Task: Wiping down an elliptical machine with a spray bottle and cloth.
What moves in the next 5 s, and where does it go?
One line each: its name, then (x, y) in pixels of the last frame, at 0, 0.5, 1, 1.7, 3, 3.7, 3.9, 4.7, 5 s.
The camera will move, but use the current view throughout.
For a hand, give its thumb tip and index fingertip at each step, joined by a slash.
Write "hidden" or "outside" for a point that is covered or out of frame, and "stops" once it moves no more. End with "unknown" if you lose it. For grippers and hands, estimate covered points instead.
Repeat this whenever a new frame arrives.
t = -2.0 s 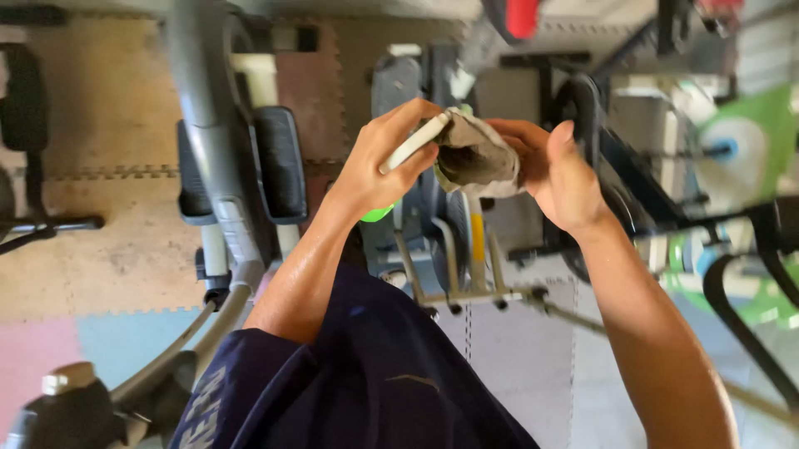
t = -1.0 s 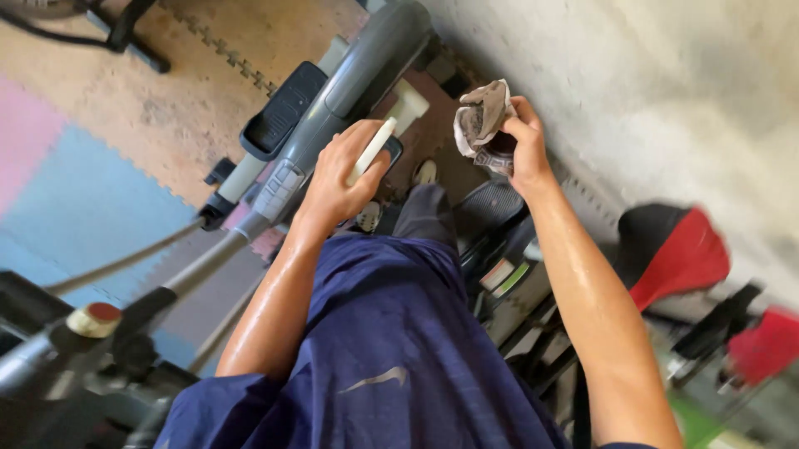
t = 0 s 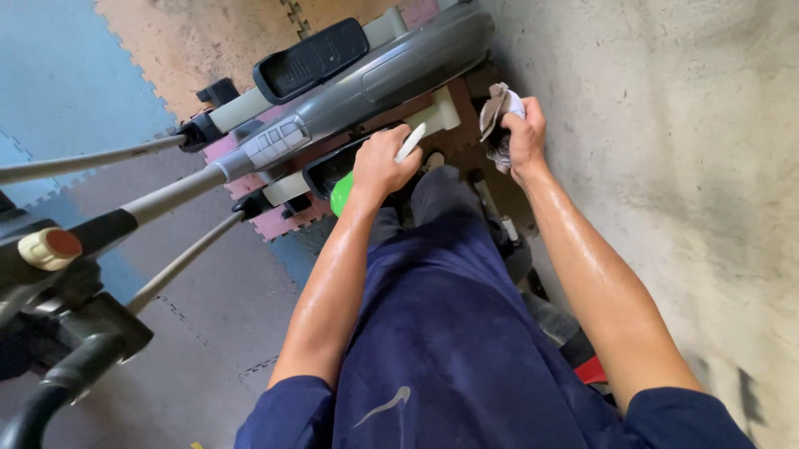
green spray bottle with white trigger head: (372, 172) (385, 147) (378, 205) (385, 214) (380, 188) (387, 182) (388, 183) (391, 181) (385, 186)
gray-white cleaning cloth: (499, 125) (523, 95) (442, 85) (401, 141) (392, 141) (416, 137) (422, 137) (376, 139) (381, 118)
left hand: (417, 149)/(406, 149) (416, 113)/(409, 115) (369, 178)/(366, 179) (373, 194)/(367, 190) (366, 171)/(362, 168) (375, 165)/(369, 162) (377, 166)/(370, 162) (381, 165)/(374, 163) (374, 171)/(368, 168)
right hand: (506, 118)/(510, 112) (526, 89)/(529, 79) (444, 83)/(434, 72) (412, 131)/(394, 134) (409, 147)/(387, 155) (423, 138)/(407, 146) (430, 128)/(412, 143) (390, 143)/(374, 147) (399, 120)/(384, 127)

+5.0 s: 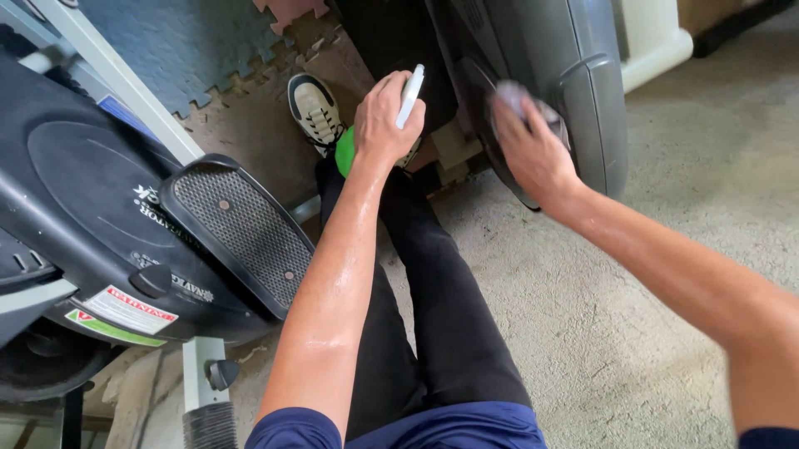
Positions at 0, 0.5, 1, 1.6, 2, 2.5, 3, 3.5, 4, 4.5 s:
green spray bottle with white trigger head: (378, 127) (356, 88) (334, 36) (324, 25) (321, 25) (316, 30) (437, 31) (583, 92) (659, 88) (634, 197)
gray-white cleaning cloth: (524, 112) outside outside outside outside outside outside (633, 66) (642, 149) (578, 244)
left hand: (412, 100)/(412, 78) (391, 61)/(386, 34) (366, 7)/outside outside outside outside (456, 18)/outside (608, 82)/(613, 64) (670, 94)/(692, 71) (636, 208)/(645, 194)
right hand: (520, 154)/(501, 117) (456, 23)/outside outside outside outside outside outside (635, 97)/(644, 68) (657, 176)/(650, 156) (584, 263)/(579, 254)

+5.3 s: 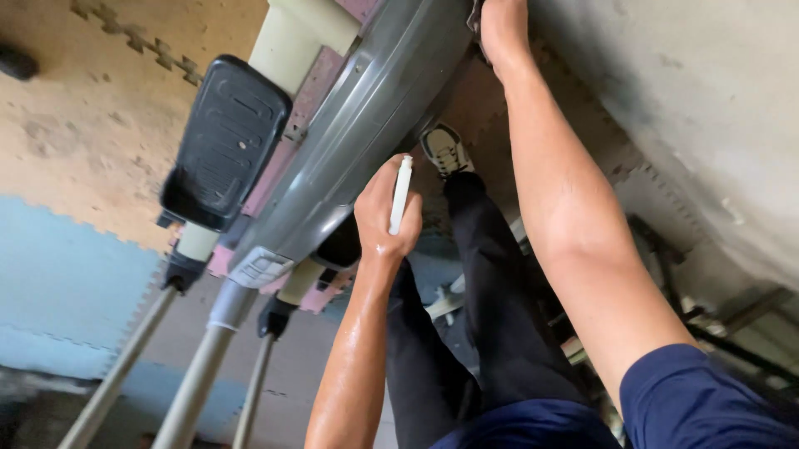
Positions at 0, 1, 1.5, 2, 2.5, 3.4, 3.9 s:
green spray bottle with white trigger head: (398, 200) (443, 182) (465, 161) (453, 154) (446, 139) stops
gray-white cleaning cloth: (478, 25) (459, 75) (449, 117) (431, 85) (426, 70) (426, 90) (410, 87)
left hand: (410, 191)/(407, 155) (455, 154)/(453, 145) (474, 139)/(472, 112) (465, 137)/(454, 112) (449, 135)/(437, 113) (447, 130)/(438, 101) (446, 133)/(435, 104)
right hand: outside (480, 72)/(473, 79) (456, 112)/(454, 100) (426, 93)/(431, 76) (426, 72)/(423, 69) (421, 99)/(422, 91) (409, 95)/(406, 86)

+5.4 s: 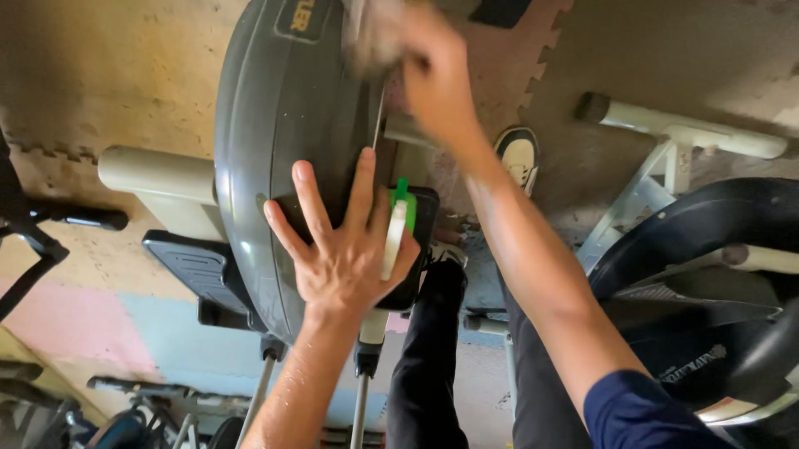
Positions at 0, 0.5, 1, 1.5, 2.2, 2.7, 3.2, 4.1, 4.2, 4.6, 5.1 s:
green spray bottle with white trigger head: (398, 222) (462, 141) (443, 117) (455, 130) (448, 133) (439, 121) (440, 125) (437, 157) (437, 167) (421, 259) (406, 301)
gray-white cleaning cloth: (372, 35) outside outside outside outside outside outside outside outside (442, 71) (438, 152)
left hand: (405, 231)/(375, 198) (473, 154)/(450, 91) (466, 133)/(451, 70) (484, 147)/(465, 92) (456, 124)/(447, 90) (443, 101)/(440, 76) (448, 109)/(446, 80) (442, 146)/(438, 113) (442, 156)/(438, 125) (420, 234)/(417, 211) (403, 277)/(400, 255)

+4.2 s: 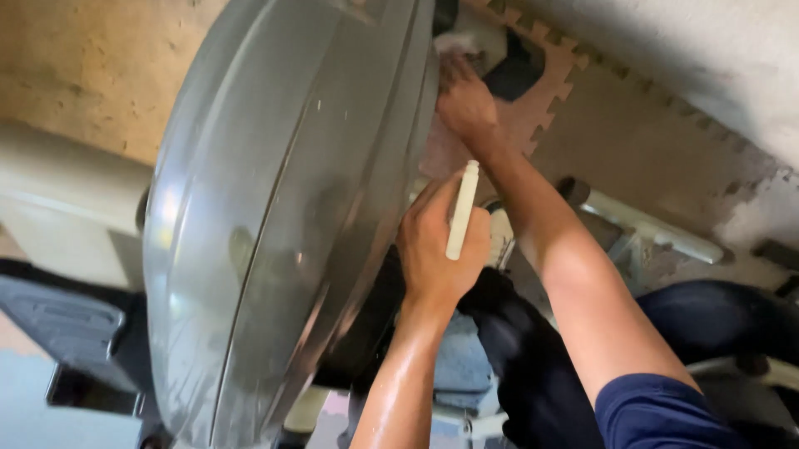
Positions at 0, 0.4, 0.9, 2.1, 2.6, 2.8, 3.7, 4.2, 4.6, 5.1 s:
green spray bottle with white trigger head: (458, 218) (412, 334) (376, 386) (344, 419) (358, 421) (344, 386) (341, 381) (338, 366) stops
gray-white cleaning cloth: (454, 50) (439, 123) (421, 205) (422, 342) (393, 307) (380, 272) (404, 276) (390, 270) (378, 266) (365, 266)
left hand: (470, 206)/(466, 168) (416, 300)/(414, 270) (376, 352)/(374, 322) (360, 395)/(350, 381) (370, 383)/(355, 358) (356, 362)/(340, 321) (353, 359)/(327, 316) (345, 346)/(327, 307) stops
right hand: (447, 99)/(440, 82) (401, 211)/(399, 193) (404, 241)/(390, 232) (440, 363)/(433, 330) (407, 335)/(404, 312) (364, 306)/(357, 280) (400, 302)/(383, 283) (383, 286)/(376, 266) (368, 281)/(365, 265) (369, 274)/(355, 258)

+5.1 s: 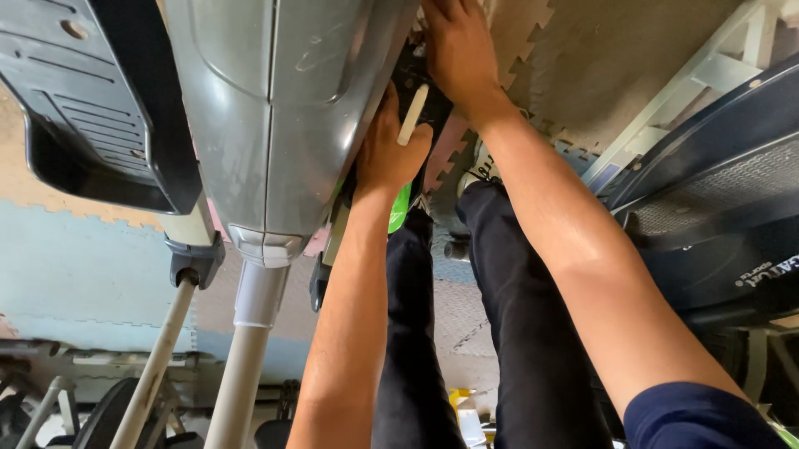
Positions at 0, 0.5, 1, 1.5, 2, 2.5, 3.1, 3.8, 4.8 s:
green spray bottle with white trigger head: (404, 160) (402, 161) (400, 161) (398, 160) (384, 187) (382, 189) (379, 204) (374, 219) (372, 220)
gray-white cleaning cloth: (437, 15) (466, 19) (453, 98) (488, 24) (424, 99) (430, 86) (423, 95) (409, 163) (433, 117)
left hand: (415, 129)/(386, 75) (414, 130)/(386, 78) (416, 129)/(385, 79) (412, 130)/(383, 82) (398, 156)/(378, 119) (397, 162)/(382, 121) (388, 180)/(382, 142) (385, 198)/(369, 159) (383, 203)/(363, 154)
right hand: (440, 34)/outside (451, 49)/(456, 14) (448, 118)/(452, 93) (473, 33)/(479, 2) (412, 127)/(399, 111) (411, 121)/(397, 98) (416, 119)/(390, 99) (400, 191)/(387, 172) (453, 156)/(427, 126)

